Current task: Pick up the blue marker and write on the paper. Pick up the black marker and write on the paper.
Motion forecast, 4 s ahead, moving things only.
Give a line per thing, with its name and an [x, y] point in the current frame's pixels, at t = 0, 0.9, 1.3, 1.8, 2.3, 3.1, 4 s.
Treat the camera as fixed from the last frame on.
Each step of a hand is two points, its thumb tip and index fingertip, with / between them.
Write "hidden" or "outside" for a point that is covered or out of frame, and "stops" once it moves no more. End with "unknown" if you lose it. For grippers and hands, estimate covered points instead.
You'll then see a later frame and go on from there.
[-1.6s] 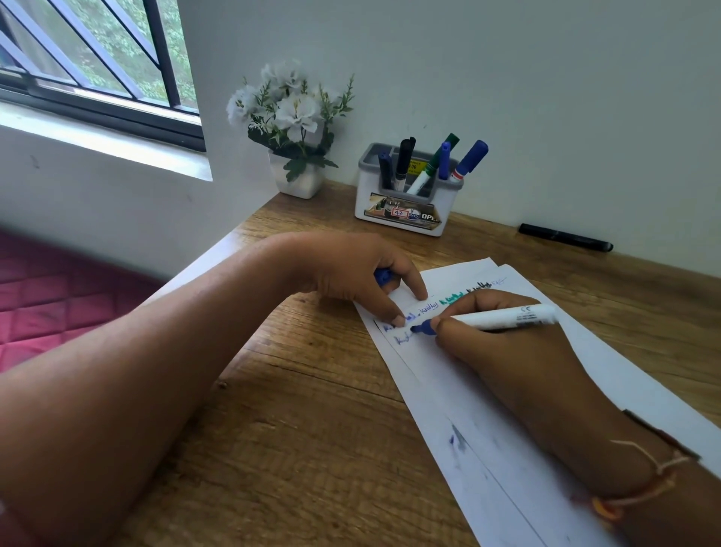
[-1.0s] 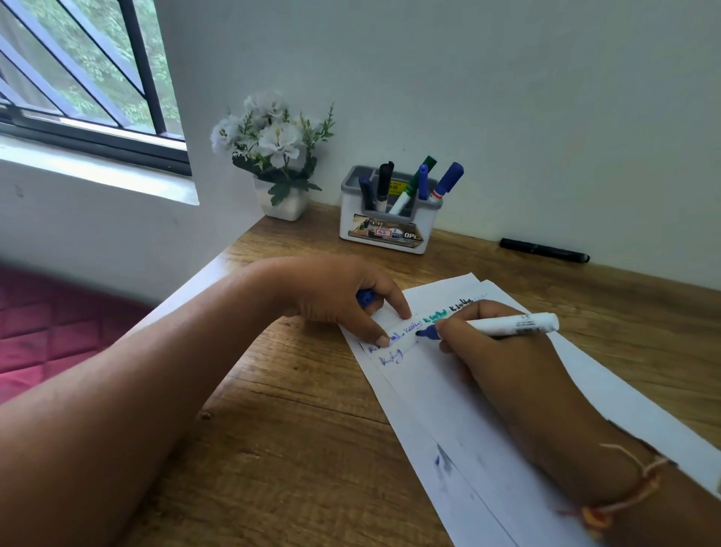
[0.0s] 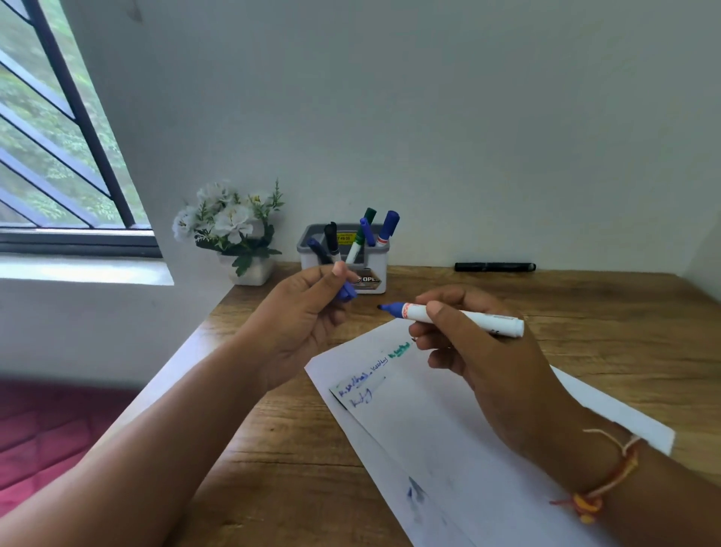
white marker with blue tip: [455, 318] [436, 323] [434, 323] [403, 332] [430, 159] [379, 224] [379, 224]
blue marker cap: [346, 292] [379, 315] [380, 316] [374, 302] [460, 131] [384, 210] [384, 210]
black marker: [495, 267] [495, 267] [495, 267] [495, 267] [495, 267] [495, 267] [443, 273]
black marker cap: [469, 267] [469, 267] [469, 267] [469, 267] [469, 267] [469, 267] [419, 263]
left hand: [345, 267]/[361, 281] [372, 298]/[387, 307] [373, 304]/[387, 309] [360, 292]/[361, 270] [348, 284]/[352, 287] [357, 290]/[361, 303] [371, 299]/[371, 299]
right hand: [431, 307]/[415, 303] [423, 318]/[414, 314] [421, 317]/[412, 311] [403, 338]/[391, 321] [424, 154]/[440, 141] [475, 240]/[476, 237] [419, 281]/[421, 279]

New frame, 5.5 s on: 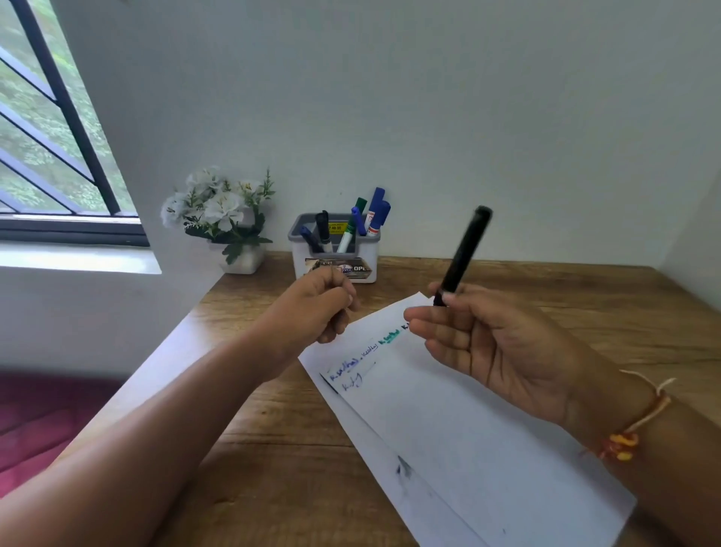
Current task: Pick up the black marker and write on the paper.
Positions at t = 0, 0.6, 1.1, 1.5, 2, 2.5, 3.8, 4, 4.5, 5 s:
black marker: [463, 255] [423, 346] [417, 347] [422, 347] [429, 340] [431, 341] [436, 335] [437, 334] stops
left hand: [344, 301]/[356, 302] [370, 358]/[374, 343] [365, 357]/[368, 341] stops
right hand: [445, 295]/[421, 290] [382, 365]/[377, 358] [376, 363]/[381, 357] [381, 365]/[385, 363] [386, 359]/[393, 357] [388, 360]/[395, 358] [396, 352]/[401, 354] [397, 350]/[401, 351] [399, 348]/[402, 349] [404, 348]/[406, 347]

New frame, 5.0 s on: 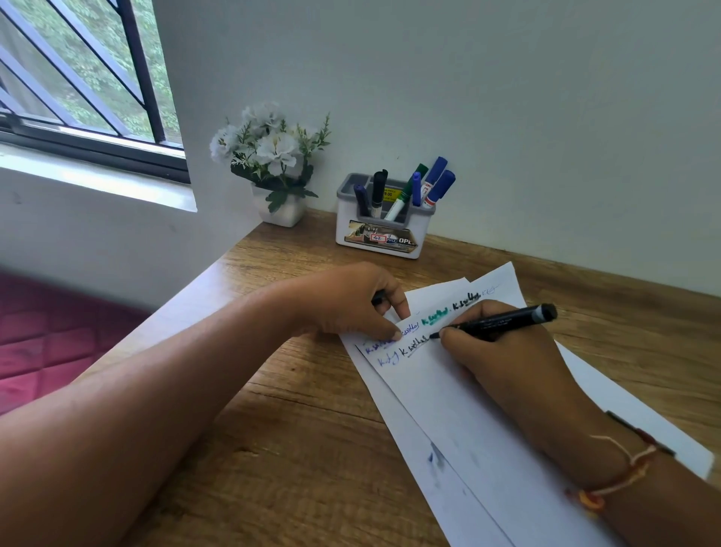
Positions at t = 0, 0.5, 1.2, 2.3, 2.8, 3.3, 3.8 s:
black marker: [496, 324] [519, 311] [528, 286] [497, 294] [512, 304] [487, 294] [470, 303]
black marker cap: [379, 298] [378, 281] [416, 278] [433, 284] [441, 298] [431, 275] [433, 268]
left hand: [403, 336]/[409, 319] [398, 307]/[411, 290] [426, 309]/[423, 272] [430, 298]/[454, 283] [440, 307]/[460, 304] [441, 294]/[447, 269] [439, 295]/[443, 253]
right hand: [449, 333]/[451, 331] [463, 305]/[462, 300] [502, 280]/[488, 272] [505, 275]/[476, 289] [506, 283]/[491, 306] [492, 304]/[478, 281] [466, 310]/[454, 305]

